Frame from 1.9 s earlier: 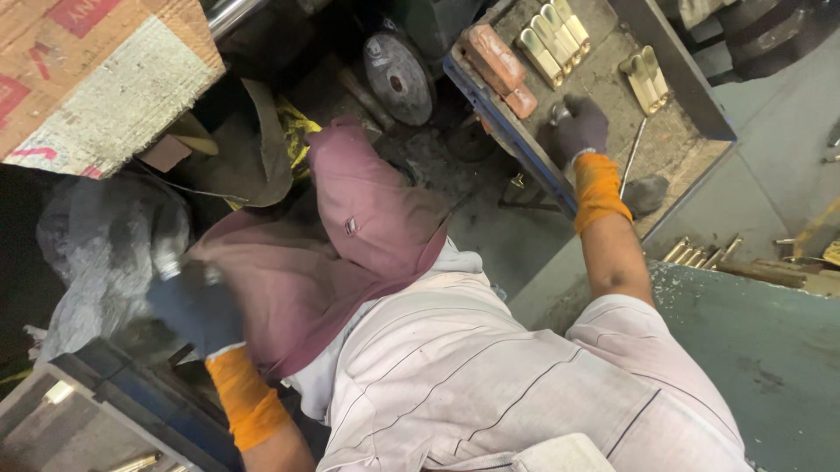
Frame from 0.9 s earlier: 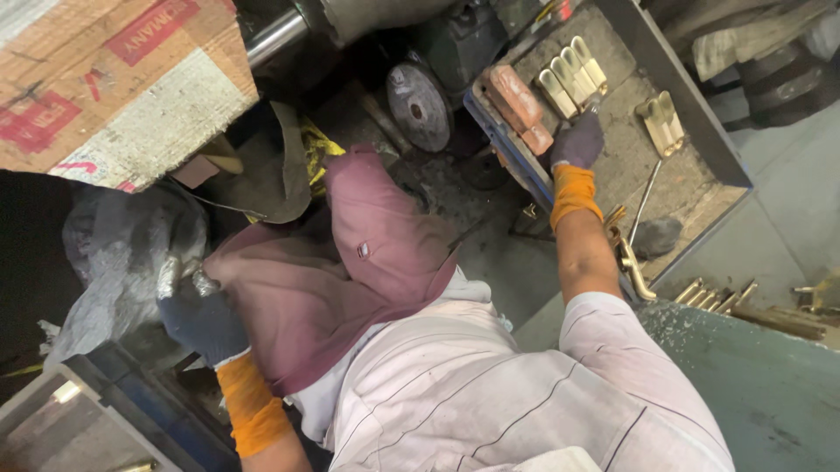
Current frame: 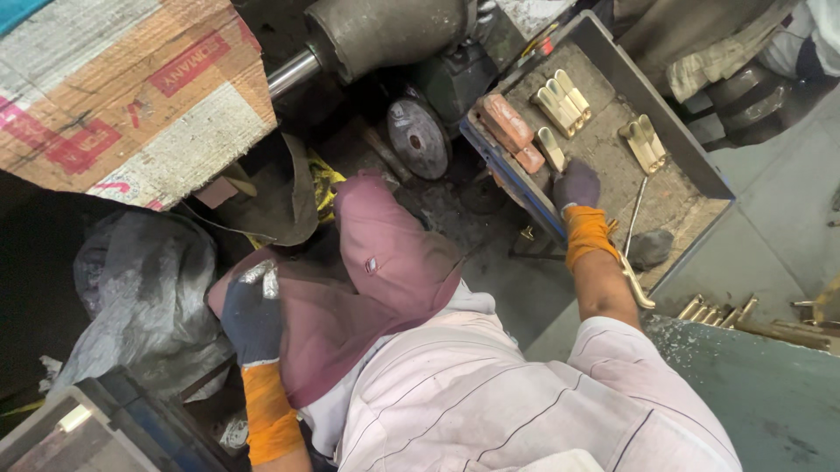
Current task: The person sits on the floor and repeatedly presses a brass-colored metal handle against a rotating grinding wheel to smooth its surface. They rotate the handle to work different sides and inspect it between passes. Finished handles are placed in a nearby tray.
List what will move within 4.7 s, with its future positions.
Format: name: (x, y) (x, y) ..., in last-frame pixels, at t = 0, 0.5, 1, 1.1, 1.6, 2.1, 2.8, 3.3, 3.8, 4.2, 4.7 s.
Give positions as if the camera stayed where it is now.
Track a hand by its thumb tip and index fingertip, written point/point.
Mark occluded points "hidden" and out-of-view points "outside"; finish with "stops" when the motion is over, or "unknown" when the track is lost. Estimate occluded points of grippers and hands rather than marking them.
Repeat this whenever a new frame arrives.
brass lever handle: (553, 149) (603, 153) (352, 229) (326, 242) (262, 227) (258, 211) (255, 200) (251, 201) (258, 227) (274, 230) (264, 223)
reddish-brown polishing compound bar: (508, 119) (508, 119) (508, 119) (508, 119) (492, 100) (450, 126) (252, 249) (265, 226) (405, 140) (513, 97) (508, 136)
left hand: (268, 277)/(259, 263) (259, 277)/(248, 253) (338, 261)/(303, 226) (317, 268)/(283, 237) (246, 249)/(223, 229) (242, 238)/(221, 222) (249, 221)/(227, 205) (242, 220)/(219, 206) (243, 250)/(220, 232) (254, 247)/(234, 227) (254, 247)/(226, 230)
right hand: (551, 171)/(567, 169) (618, 144)/(631, 135) (382, 221)/(377, 193) (348, 238)/(340, 206) (469, 109)/(485, 92) (447, 128)/(439, 109) (255, 227)/(260, 228) (271, 215)/(270, 193) (429, 121)/(409, 122) (504, 109)/(530, 71) (425, 116)/(430, 90)

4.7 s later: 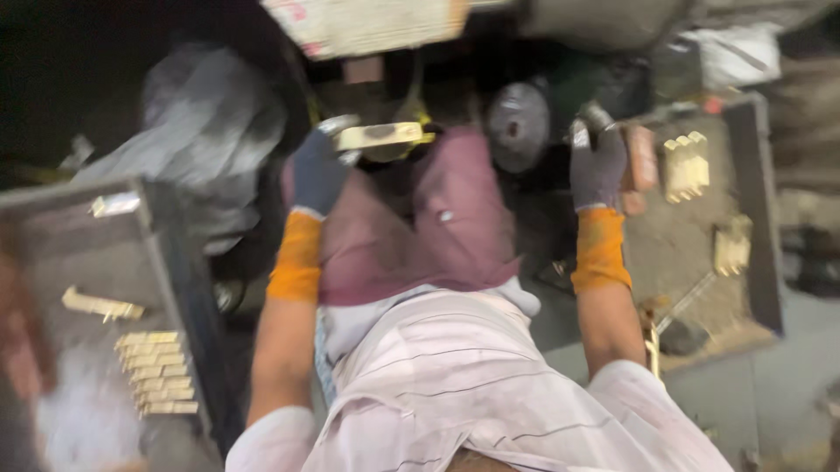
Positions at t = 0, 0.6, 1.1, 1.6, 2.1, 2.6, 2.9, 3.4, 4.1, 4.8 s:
brass lever handle: (378, 135) (361, 126) (364, 122) (364, 133) (362, 137) (360, 141) (359, 138) (373, 152) (393, 189) (391, 127)
left hand: (359, 150)/(349, 121) (347, 147)/(330, 125) (351, 144)/(341, 129) (354, 153)/(345, 139) (355, 160)/(341, 145) (363, 164)/(348, 156) (363, 162)/(347, 155) (385, 193)/(370, 182) (371, 181)/(375, 158) (375, 115)/(385, 115)
right hand: (572, 123)/(589, 103) (384, 129)/(373, 118) (386, 123)/(375, 118) (373, 148)/(376, 143) (387, 125)/(372, 123) (377, 125)/(359, 127) (371, 125)/(359, 123) (376, 180)/(366, 171) (398, 228)/(385, 206) (396, 136)/(398, 136)

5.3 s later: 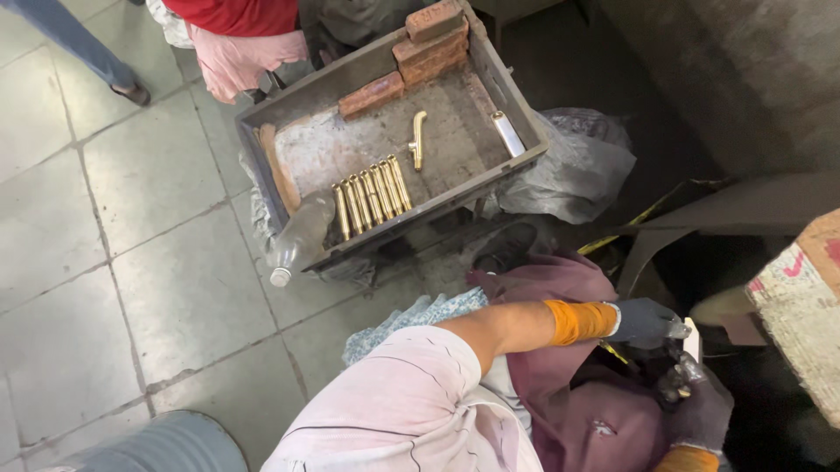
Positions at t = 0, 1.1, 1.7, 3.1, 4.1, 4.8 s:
brass lever handle: (690, 344) (696, 348) (703, 353) (693, 386) (693, 393) (701, 318)
left hand: (688, 331)/(678, 338) (689, 348)/(705, 343) (701, 344)/(695, 343) (639, 370)/(656, 350) (671, 379)/(710, 357) (685, 313)/(678, 299)
right hand: (688, 360)/(673, 369) (701, 367)/(681, 373) (692, 373)/(684, 373) (662, 402)/(680, 383) (702, 432)/(735, 418) (721, 343)/(710, 330)

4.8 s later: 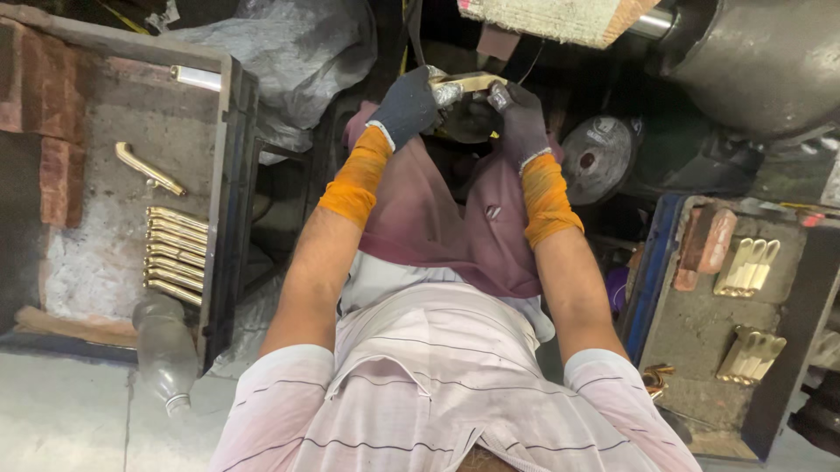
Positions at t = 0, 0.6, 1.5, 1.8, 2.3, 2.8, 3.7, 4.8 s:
brass lever handle: (469, 83) (472, 84) (475, 166) (479, 172) (482, 173) (486, 165) (482, 83) (483, 82)
left hand: (454, 93)/(445, 85) (441, 97)/(448, 87) (450, 177)/(453, 142) (456, 189)/(461, 151) (457, 190)/(463, 154) (461, 186)/(465, 149) (471, 94)/(452, 65) (478, 91)/(455, 63)
right hand: (496, 86)/(484, 84) (501, 87)/(488, 86) (512, 185)/(517, 155) (518, 193)/(525, 164) (521, 195)/(528, 166) (524, 180)/(527, 148) (506, 95)/(498, 89) (507, 95)/(498, 89)

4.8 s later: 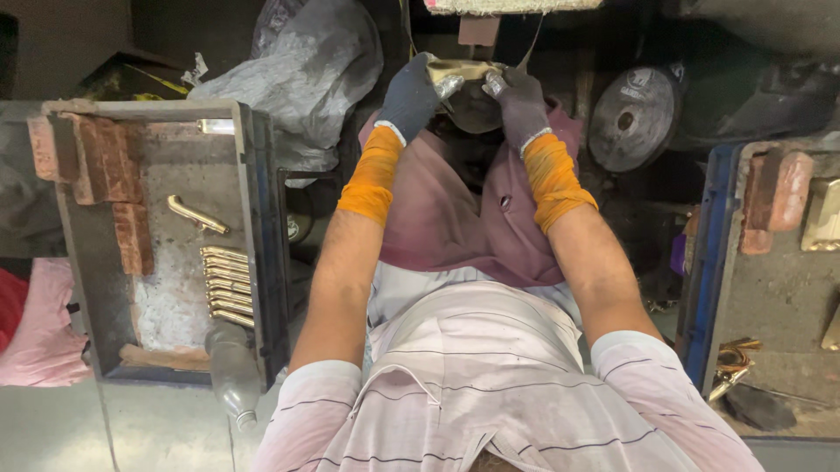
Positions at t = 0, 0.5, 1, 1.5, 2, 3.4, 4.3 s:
brass lever handle: (465, 69) (474, 74) (453, 71) (464, 73) (466, 83) (474, 152) (464, 151)
left hand: (460, 79)/(433, 57) (465, 81)/(442, 59) (452, 81)/(426, 63) (459, 79)/(433, 63) (444, 91)/(437, 71) (463, 168)/(460, 148) (456, 172)/(455, 158)
right hand: (491, 77)/(482, 73) (499, 76)/(491, 73) (483, 74)/(477, 68) (488, 76)/(481, 72) (487, 89)/(488, 85) (507, 170)/(501, 149) (493, 166)/(489, 148)

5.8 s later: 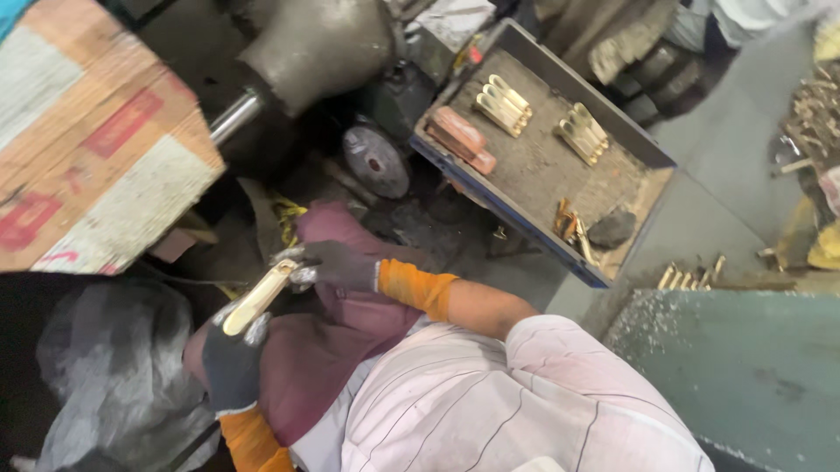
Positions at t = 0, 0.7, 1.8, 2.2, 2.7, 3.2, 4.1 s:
brass lever handle: (260, 298) (236, 309) (229, 313) (198, 254) (205, 224) (209, 220) (195, 234)
left hand: (266, 318)/(247, 302) (241, 332)/(203, 310) (238, 338)/(198, 313) (211, 268)/(181, 258) (207, 232)/(191, 234) (210, 231)/(192, 236) (189, 243)/(173, 249)
right hand: (293, 275)/(274, 262) (263, 279)/(245, 259) (247, 291)/(235, 263) (220, 235)/(203, 228) (219, 213)/(209, 215) (224, 209)/(217, 210) (213, 212)/(205, 210)

